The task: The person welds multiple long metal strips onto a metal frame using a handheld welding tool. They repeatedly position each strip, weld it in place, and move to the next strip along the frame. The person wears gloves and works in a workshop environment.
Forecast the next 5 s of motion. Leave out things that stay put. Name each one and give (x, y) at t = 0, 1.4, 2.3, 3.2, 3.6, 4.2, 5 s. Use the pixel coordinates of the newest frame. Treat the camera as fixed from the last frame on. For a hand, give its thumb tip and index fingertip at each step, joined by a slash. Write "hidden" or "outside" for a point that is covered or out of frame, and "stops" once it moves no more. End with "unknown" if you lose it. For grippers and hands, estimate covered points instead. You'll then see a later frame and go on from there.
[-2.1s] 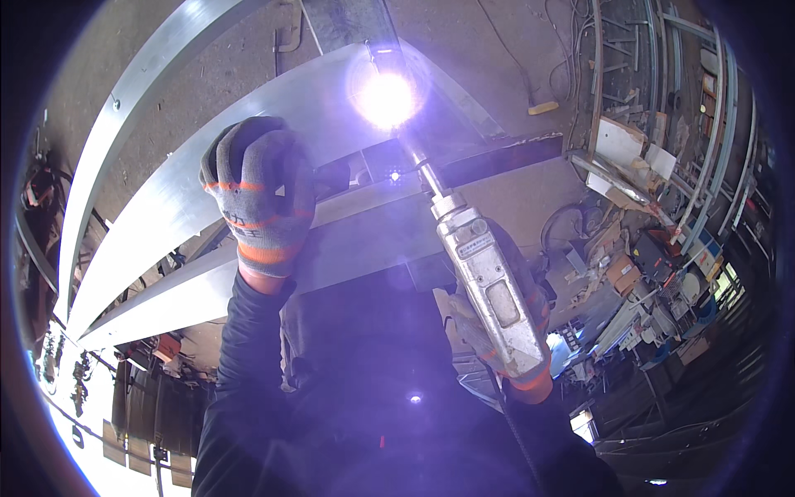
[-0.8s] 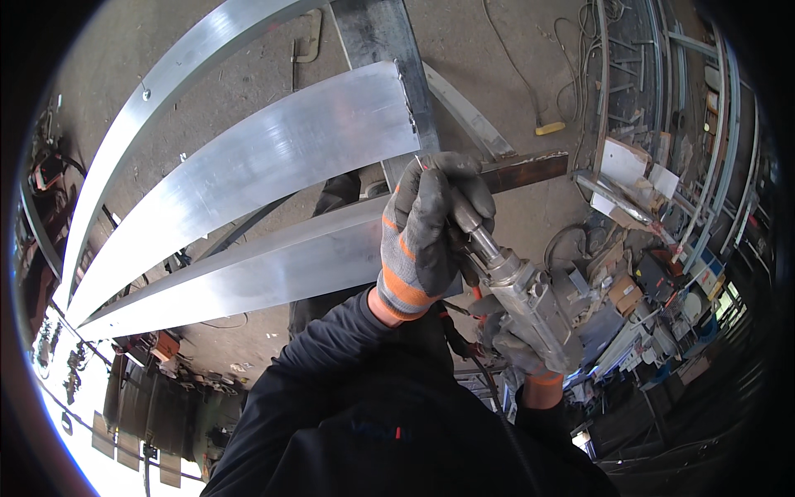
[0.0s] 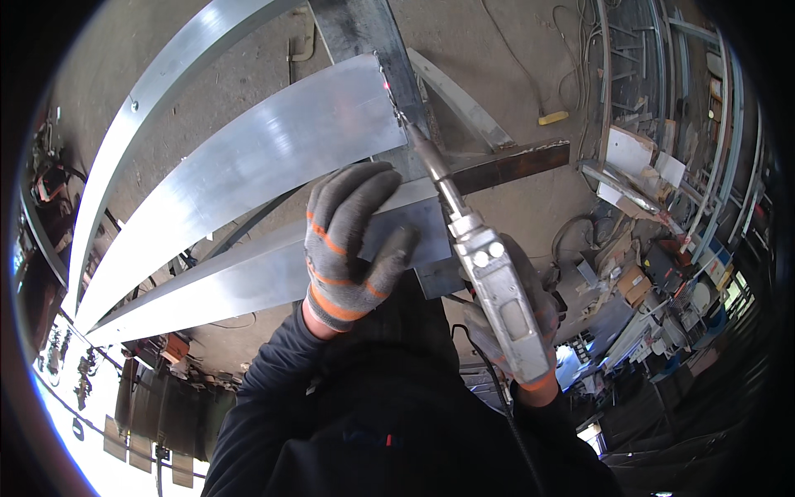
silver handheld welding gun: (489, 273) (481, 260) (481, 266) (499, 310) (472, 387) (407, 456) (397, 483)
left hand: (411, 237)/(387, 169) (452, 256)/(423, 178) (449, 260)/(423, 182) (407, 225)/(409, 184) (356, 323)/(412, 296) (286, 475)/(309, 467) outside/(317, 494)
right hand: (529, 297)/(494, 250) (511, 285)/(465, 267) (527, 280)/(471, 274) (484, 333)/(479, 285) (526, 362)/(461, 357) (427, 433)/(396, 422) (403, 465)/(400, 448)

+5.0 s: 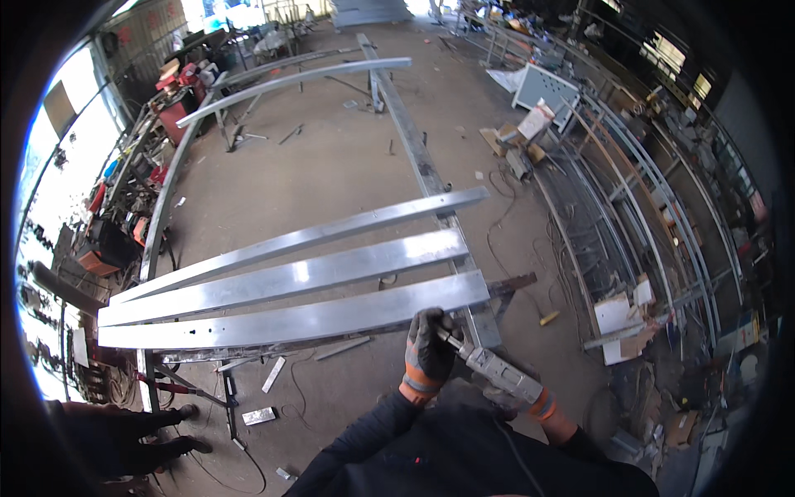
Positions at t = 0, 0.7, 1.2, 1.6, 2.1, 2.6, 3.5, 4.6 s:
silver handheld welding gun: (491, 365) (499, 272) (499, 271) (497, 270) (503, 275) (500, 271) (507, 291) (506, 282)
left hand: (419, 321)/(440, 311) (473, 273)/(472, 254) (474, 278)/(475, 255) (476, 279)/(475, 257) (479, 281)/(480, 260) stops
right hand: (490, 389)/(485, 352) (502, 294)/(500, 277) (501, 280)/(494, 264) (501, 275)/(492, 264) (510, 279)/(501, 268) (503, 283)/(498, 261) (517, 291)/(512, 298) (518, 279)/(504, 290)

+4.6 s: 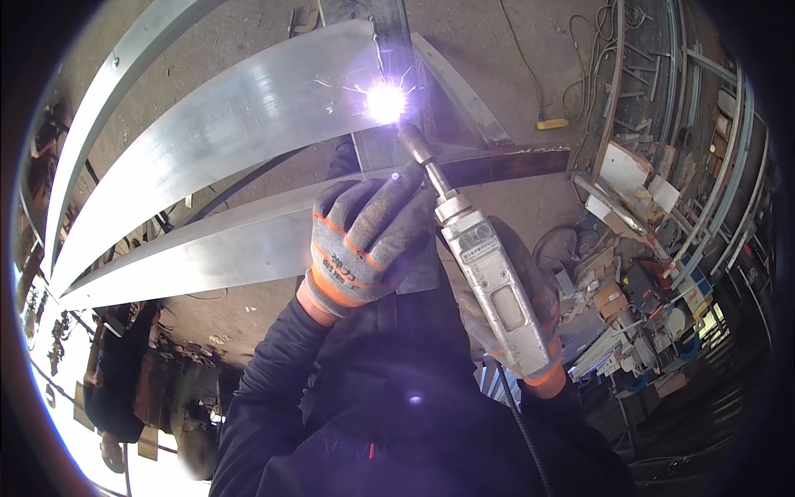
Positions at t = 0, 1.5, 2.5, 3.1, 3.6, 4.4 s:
silver handheld welding gun: (481, 257) (479, 265) (518, 290) (555, 259) (592, 245) (507, 284)
wide curved metal beam: (214, 127) (214, 127) (184, 140) (130, 176) (129, 182) (187, 151)
left hand: (403, 237)/(415, 192) (406, 241)/(422, 205) (234, 179)/(222, 64) (196, 158)/(142, 93) (213, 147)/(179, 120) (185, 125)/(183, 110)
right hand: (504, 303)/(467, 267) (476, 307)/(483, 256) (541, 301)/(515, 250) (529, 275)/(505, 225) (523, 247)/(510, 198) (527, 313)/(504, 268)

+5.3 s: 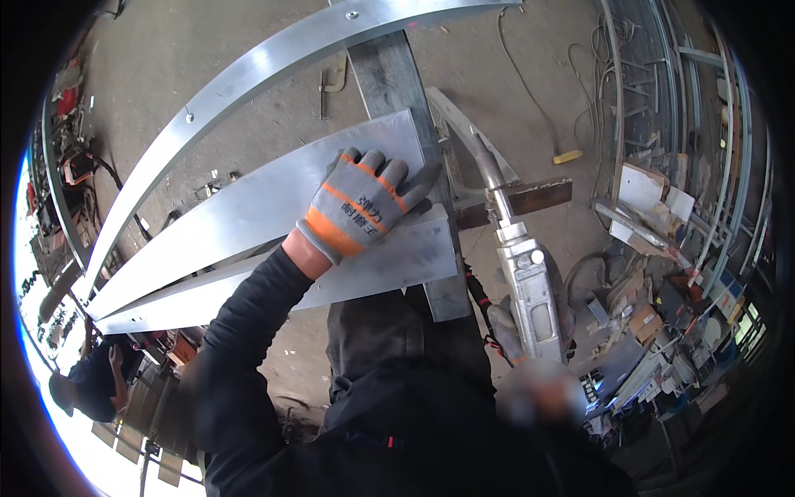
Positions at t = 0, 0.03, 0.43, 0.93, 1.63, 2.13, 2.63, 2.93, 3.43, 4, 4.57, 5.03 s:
silver handheld welding gun: (525, 276) (522, 275) (490, 270) (466, 264) (465, 252) (467, 251) (474, 264) (476, 267) (474, 261) (475, 265) (477, 270) (478, 276)
wide curved metal beam: (255, 209) (257, 208) (256, 198) (268, 188) (271, 189) (274, 186) (277, 189) (277, 190) (279, 190) (282, 190) stops
left hand: (410, 202)/(433, 170) (408, 201)/(431, 170) (394, 197)/(419, 182) (384, 207)/(410, 192) (384, 211)/(412, 195) (386, 210)/(409, 193) (381, 209)/(402, 197) (381, 210)/(402, 198) (380, 210)/(407, 199) (386, 220)/(395, 207) (392, 226)/(386, 211) (285, 185)/(279, 177)
right hand: (523, 293)/(493, 280) (523, 293)/(493, 277) (503, 302)/(485, 250) (442, 308)/(472, 242) (460, 287)/(473, 230) (476, 280)/(471, 234) (524, 288)/(462, 283) (527, 297)/(464, 293) (533, 291)/(462, 280) (531, 283)/(459, 272) (524, 289)/(457, 286) (520, 292)/(458, 294)

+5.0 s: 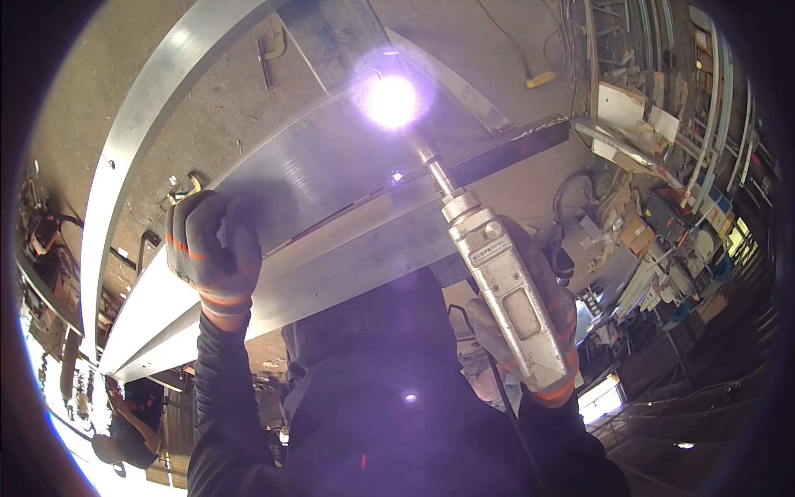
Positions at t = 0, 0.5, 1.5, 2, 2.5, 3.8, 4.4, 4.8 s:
silver handheld welding gun: (492, 261) (494, 262) (496, 265) (498, 271) (500, 272) (502, 283) stops
left hand: (239, 203)/(230, 198) (228, 202)/(223, 198) (229, 202)/(222, 196) (234, 199)/(221, 178) stops
right hand: (542, 275)/(472, 283) (540, 269)/(472, 279) (554, 291)/(479, 287) (533, 298)/(483, 258) (491, 315)/(492, 257) (486, 326)/(499, 273) (491, 336)/(502, 286) (502, 328)/(495, 271)

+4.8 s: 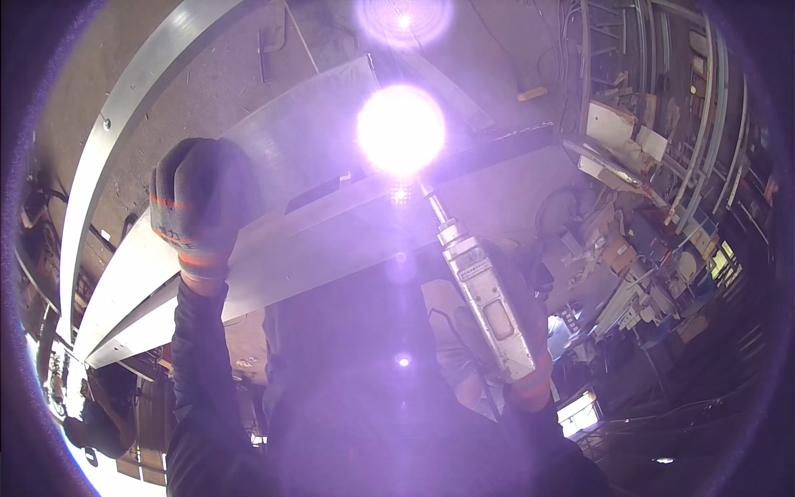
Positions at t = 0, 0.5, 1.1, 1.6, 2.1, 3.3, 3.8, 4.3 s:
silver handheld welding gun: (478, 278) (479, 280) (456, 223) (460, 221) (458, 216) (464, 226) (481, 226) (467, 218)
right hand: (475, 319)/(470, 262) (472, 314)/(486, 252) (508, 272)/(452, 221) (515, 270)/(444, 243) (495, 250)/(441, 250) (535, 267)/(442, 255) (545, 255)/(464, 237) (503, 283)/(461, 243)

